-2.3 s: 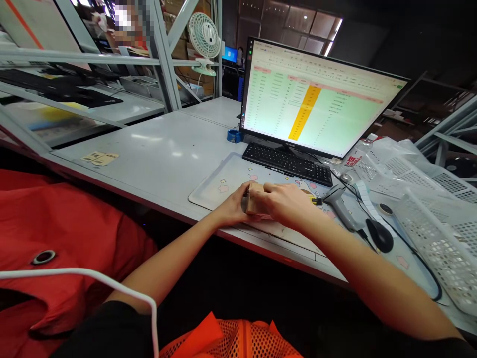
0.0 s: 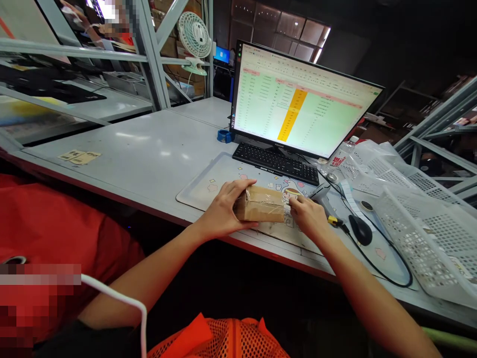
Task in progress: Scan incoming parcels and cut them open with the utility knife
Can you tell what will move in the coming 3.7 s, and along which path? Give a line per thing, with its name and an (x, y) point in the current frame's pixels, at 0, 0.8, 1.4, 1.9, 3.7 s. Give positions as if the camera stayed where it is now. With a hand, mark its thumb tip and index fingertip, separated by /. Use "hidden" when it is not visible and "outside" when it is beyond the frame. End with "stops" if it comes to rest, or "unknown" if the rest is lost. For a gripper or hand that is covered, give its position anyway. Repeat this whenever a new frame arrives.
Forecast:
small cardboard box: (262, 205) (260, 217) (250, 205) stops
yellow and black utility knife: (322, 216) (304, 220) (326, 226) stops
left hand: (258, 228)/(256, 185) (258, 225)/(266, 196) (246, 221)/(235, 186) (252, 198)/(250, 192) (266, 187)/(247, 192)
right hand: (294, 210)/(291, 211) (268, 220)/(271, 224) (291, 206)/(290, 203) (255, 213)/(254, 206) (253, 216)/(255, 211)

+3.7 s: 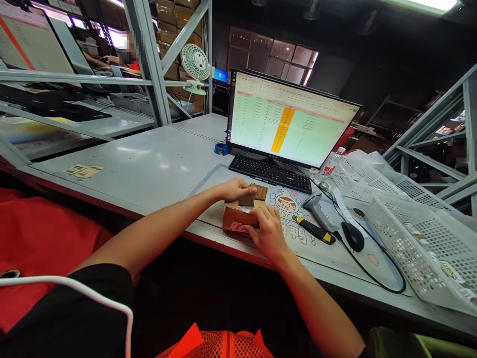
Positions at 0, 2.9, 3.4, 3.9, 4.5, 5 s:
bubble wrap: hidden hidden (268, 196) (261, 186) (265, 190) (267, 183)

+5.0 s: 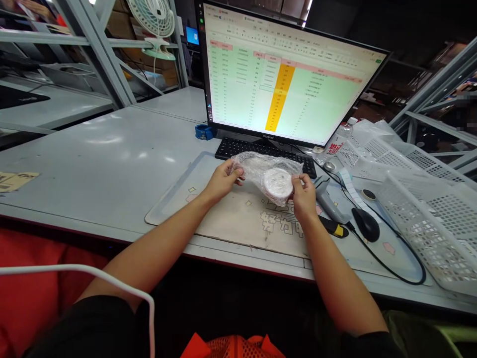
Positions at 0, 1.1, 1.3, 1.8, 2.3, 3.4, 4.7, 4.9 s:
bubble wrap: (265, 174) (261, 206) (263, 199) (262, 200) (257, 202) (258, 199) hidden hidden
small round jar: (278, 186) (259, 209) (257, 200) (258, 200) (260, 200) (264, 194) (258, 185) (255, 183)
white round jar lid: (278, 183) (259, 208) (257, 198) (258, 197) (260, 193) (265, 186) (258, 179) (255, 180)
gray barcode scanner: (328, 200) (328, 200) (328, 200) (328, 200) (328, 200) (328, 200) (328, 200) (321, 191)
left hand: (246, 169)/(243, 170) (273, 192)/(257, 204) (269, 188)/(251, 198) (254, 213)/(257, 187) (255, 212)/(250, 195) (243, 197)/(251, 181) (255, 177)/(251, 179) (255, 184)/(247, 176)
right hand: (291, 173)/(296, 182) (273, 191)/(276, 192) (281, 181)/(284, 188) (275, 191)/(280, 186) (262, 199)/(265, 190) (270, 187)/(272, 180) (399, 239)/(395, 233) (317, 205)/(322, 196)

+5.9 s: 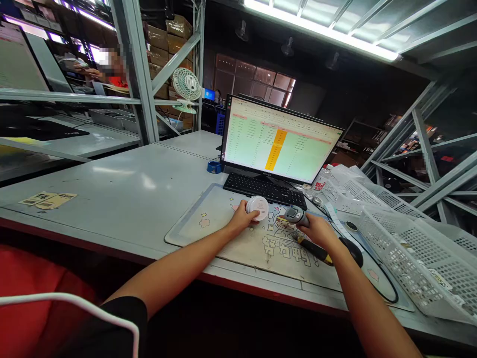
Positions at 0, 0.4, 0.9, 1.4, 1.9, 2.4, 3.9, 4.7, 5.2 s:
small round jar: (257, 211) (257, 208) (267, 229) (267, 224) (277, 213) (271, 213) (268, 216) (270, 218) (270, 221)
white round jar lid: (257, 208) (257, 206) (264, 228) (260, 219) (258, 217) (255, 215) (254, 221) (255, 216) (258, 218)
gray barcode scanner: (298, 216) (306, 219) (314, 226) stops
left hand: (261, 212)/(252, 206) (261, 213)/(250, 200) (272, 242)/(278, 218) (262, 202)/(262, 202) (267, 209)/(257, 210) (266, 215)/(264, 216) (268, 215)/(265, 210) (268, 221)/(268, 206) (268, 229)/(273, 217)
right hand: (299, 226)/(301, 224) (296, 217)/(302, 212) (273, 220)/(261, 218) (258, 236)/(261, 206) (288, 214)/(272, 203) (277, 218)/(269, 203) (273, 209)/(264, 209) (277, 208)/(264, 215) (275, 208)/(262, 218)

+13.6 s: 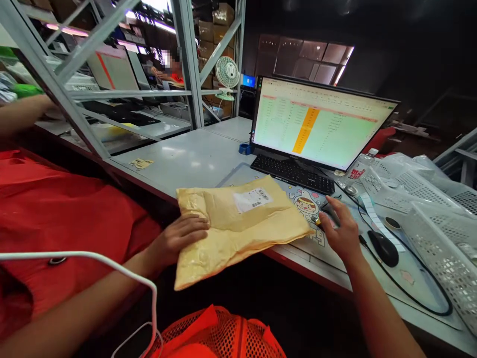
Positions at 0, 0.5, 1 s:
yellow padded mailer: (238, 225) (234, 209) (235, 210)
left hand: (199, 242)/(209, 233) (187, 209)/(199, 203) (286, 234)/(286, 210)
right hand: (323, 212)/(326, 195) (248, 229)/(262, 200) (336, 217)/(349, 210)

